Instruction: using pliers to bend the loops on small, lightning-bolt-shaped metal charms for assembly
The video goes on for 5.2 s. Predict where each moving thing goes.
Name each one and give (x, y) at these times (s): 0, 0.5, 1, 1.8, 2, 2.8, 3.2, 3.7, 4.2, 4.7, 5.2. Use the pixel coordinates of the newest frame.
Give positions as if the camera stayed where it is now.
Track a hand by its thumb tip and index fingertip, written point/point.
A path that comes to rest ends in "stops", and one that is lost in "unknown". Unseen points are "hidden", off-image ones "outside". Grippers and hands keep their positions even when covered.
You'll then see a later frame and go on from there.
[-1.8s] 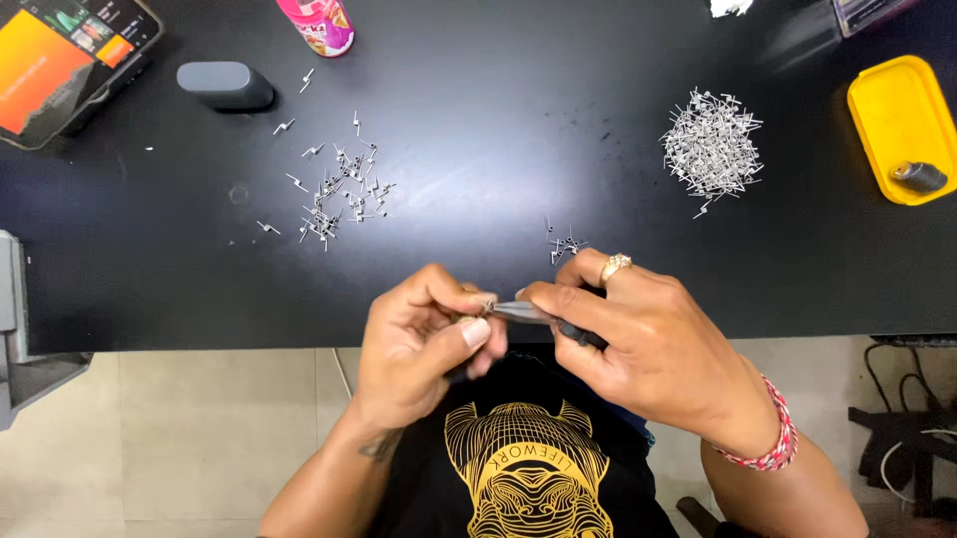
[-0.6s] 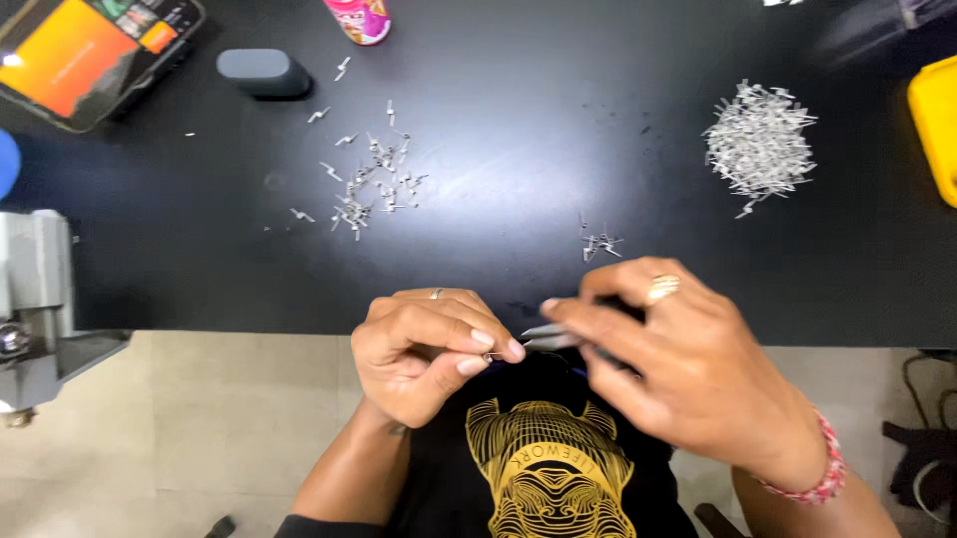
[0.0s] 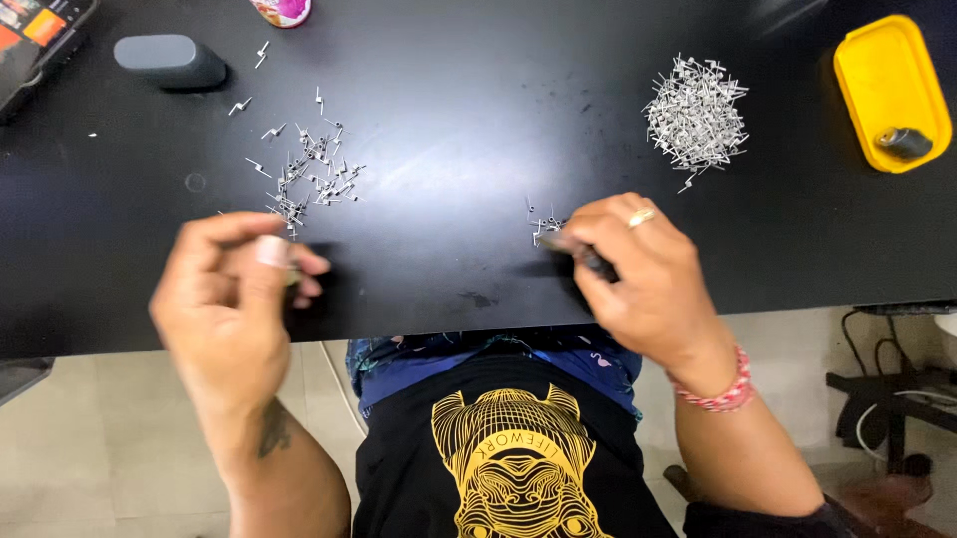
black-handled needle-nose pliers: (576, 250) (547, 231) (588, 264) (571, 258) (540, 283) (528, 282) (515, 286) (512, 290) (505, 307) (515, 307) (512, 300)
black-handled pin tool with yellow collar: (287, 276) (460, 295) (483, 302) (457, 304) (429, 326) (420, 333) (423, 343) (407, 303) hidden hidden hidden
small lightning-bolt metal charm: hidden (507, 217) (526, 266) (513, 279) (454, 262) (444, 269) (452, 273) (446, 271) (446, 290) (452, 296) (441, 299)
left hand: (271, 237)/(275, 228) (473, 296)/(488, 270) (504, 293)/(527, 268) (500, 287)/(507, 271) (443, 275)/(452, 268) (432, 280)/(438, 276) (442, 291)/(455, 267) (447, 289)/(436, 264) (437, 297)/(438, 296) (443, 315)/(442, 307) (442, 310)/(433, 272)
right hand: (590, 242)/(573, 242) (555, 231)/(547, 230) (539, 263)/(560, 254) (522, 293)/(539, 266) (532, 292)/(519, 271) (531, 277)/(500, 256) (530, 287)/(498, 270) (528, 306)/(496, 277) (518, 319)/(486, 299) (514, 316)/(497, 296) (526, 300)/(489, 278)

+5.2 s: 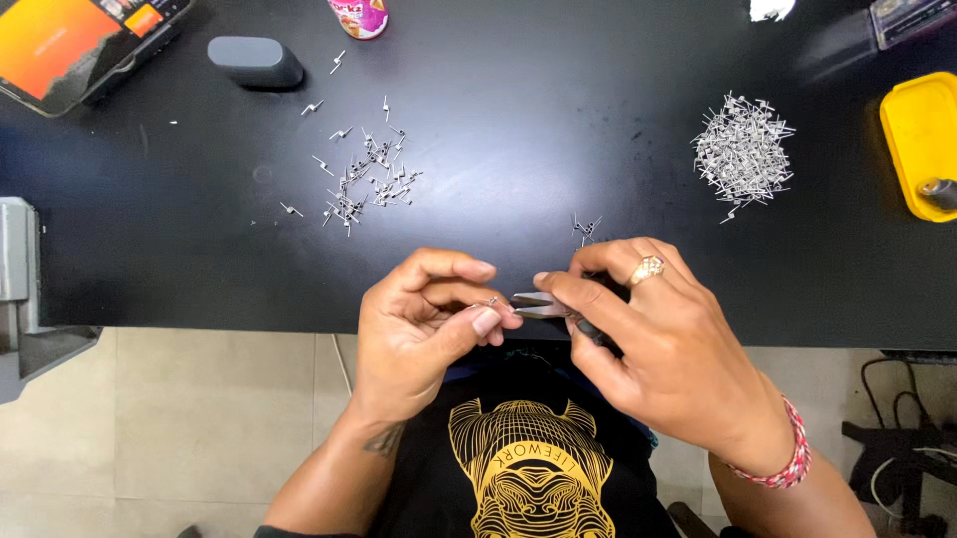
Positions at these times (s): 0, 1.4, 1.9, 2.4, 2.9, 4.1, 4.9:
black-handled needle-nose pliers: (562, 308) (583, 264) (633, 276) (615, 287) (594, 264) (568, 295) (554, 312)
black-handled pin tool with yellow collar: hidden (426, 269) (509, 316) (483, 333) (495, 317) (480, 337) (467, 335)
small lightning-bolt metal charm: hidden (540, 258) (567, 295) (522, 271) (537, 298) (511, 272) (500, 291)
left hand: (492, 311)/(486, 275) (430, 266)/(433, 243) (556, 306)/(559, 301) (511, 281)/(515, 276) (536, 311)/(512, 260) (501, 284)/(505, 278) (488, 279)/(489, 291)
right hand: (575, 309)/(543, 285) (599, 257)/(584, 257) (580, 293)/(604, 287) (591, 298)/(580, 281) (544, 290)/(568, 275) (579, 305)/(551, 273) (572, 324)/(534, 296)

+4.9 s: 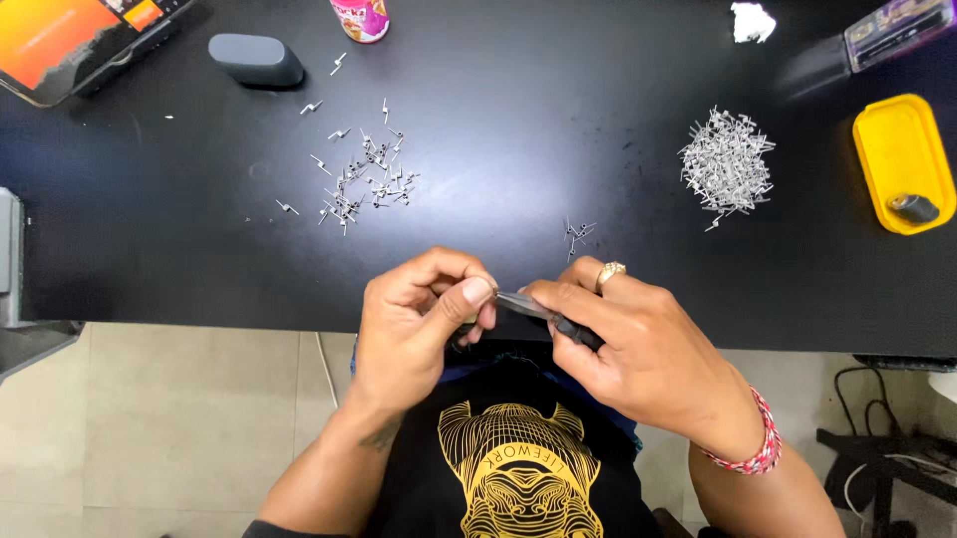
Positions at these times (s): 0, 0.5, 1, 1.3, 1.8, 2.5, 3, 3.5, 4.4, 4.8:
black-handled needle-nose pliers: (547, 312) (556, 321) (573, 306) (559, 306) (560, 317) (592, 242) (620, 297) (594, 294) (553, 292) (552, 292)
black-handled pin tool with yellow collar: (462, 333) (467, 364) hidden hidden hidden (439, 271) (504, 320) (476, 324) (465, 288) (452, 315)
small lightning-bolt metal charm: (495, 291) (503, 303) (494, 292) (500, 297) (480, 313) hidden hidden hidden hidden hidden
small lightning-bolt metal charm: hidden hidden hidden hidden hidden hidden (554, 299) (506, 269) (499, 266) (496, 267)
left hand: (484, 279)/(485, 291) (497, 321)/(482, 315) (494, 301)/(486, 254) (496, 307)/(492, 299) (473, 315)/(468, 309) (447, 273)/(452, 252) (538, 313)/(539, 286) (496, 280)/(504, 272) (504, 291)/(512, 260) (489, 279)/(484, 267)
right hand: (564, 325)/(528, 297) (557, 325)/(537, 300) (584, 309)/(549, 283) (572, 310)/(541, 282) (578, 316)/(550, 300) (603, 249)/(586, 240) (558, 304)/(583, 288) (577, 303)/(560, 276) (567, 305)/(532, 277) (566, 305)/(533, 275)

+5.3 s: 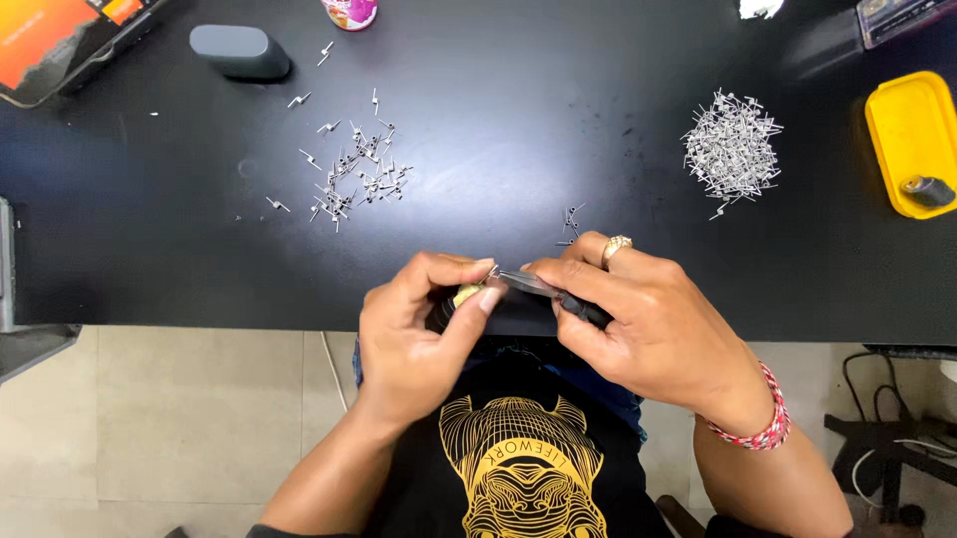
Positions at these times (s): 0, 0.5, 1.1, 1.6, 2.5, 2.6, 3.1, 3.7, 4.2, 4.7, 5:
black-handled needle-nose pliers: (550, 291) (550, 304) (562, 304) (556, 304) (607, 291) (633, 256) (567, 222) (644, 247) (627, 261) (585, 290) (557, 286)
black-handled pin tool with yellow collar: (455, 302) (456, 313) (470, 338) hidden hidden hidden (414, 263) (504, 310) (505, 309) (461, 314) (467, 322)
small lightning-bolt metal charm: (493, 273) (492, 283) (491, 293) (481, 301) (421, 310) hidden hidden hidden hidden hidden hidden
small lightning-bolt metal charm: hidden hidden hidden hidden hidden hidden (527, 208) (567, 285) (555, 287) (494, 253) (502, 259)
left hand: (492, 295)/(486, 279) (491, 294)/(483, 282) (487, 299)/(492, 282) (488, 309)/(477, 273) (413, 311)/(411, 309) (373, 258)/(363, 258) (420, 262)/(419, 240) (546, 300)/(547, 284) (537, 301)/(528, 276) (481, 264)/(492, 258) (486, 269)/(493, 265)
right hand: (558, 305)/(527, 282) (556, 311)/(522, 287) (565, 313)/(537, 284) (568, 304)/(537, 276) (597, 294)/(580, 275) (624, 265)/(619, 253) (594, 221)/(574, 214) (576, 285)/(614, 255) (559, 286)/(597, 274) (567, 309)/(550, 265) (562, 297)/(535, 260)

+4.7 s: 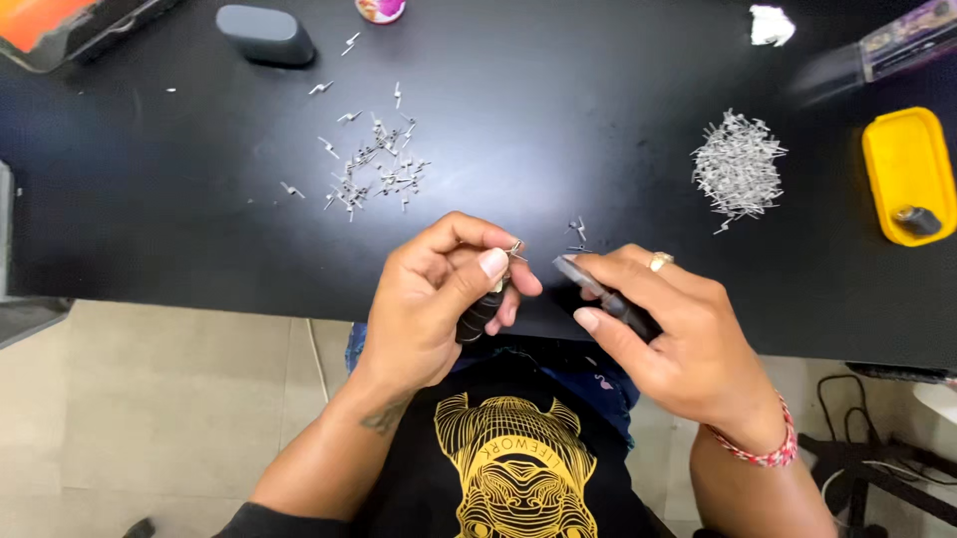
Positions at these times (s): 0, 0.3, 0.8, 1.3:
black-handled needle-nose pliers: (601, 293) (574, 288) (574, 293) (578, 301)
black-handled pin tool with yellow collar: (480, 309) (486, 317) (483, 288) (482, 306)
small lightning-bolt metal charm: (516, 251) (522, 258) (522, 260) (525, 279)
left hand: (503, 261)/(513, 257) (508, 266)/(515, 263) (520, 276)/(524, 252) (526, 300)/(515, 289)
right hand: (583, 311)/(568, 267) (577, 300)/(554, 261) (577, 307)/(563, 270) (581, 310)/(554, 282)

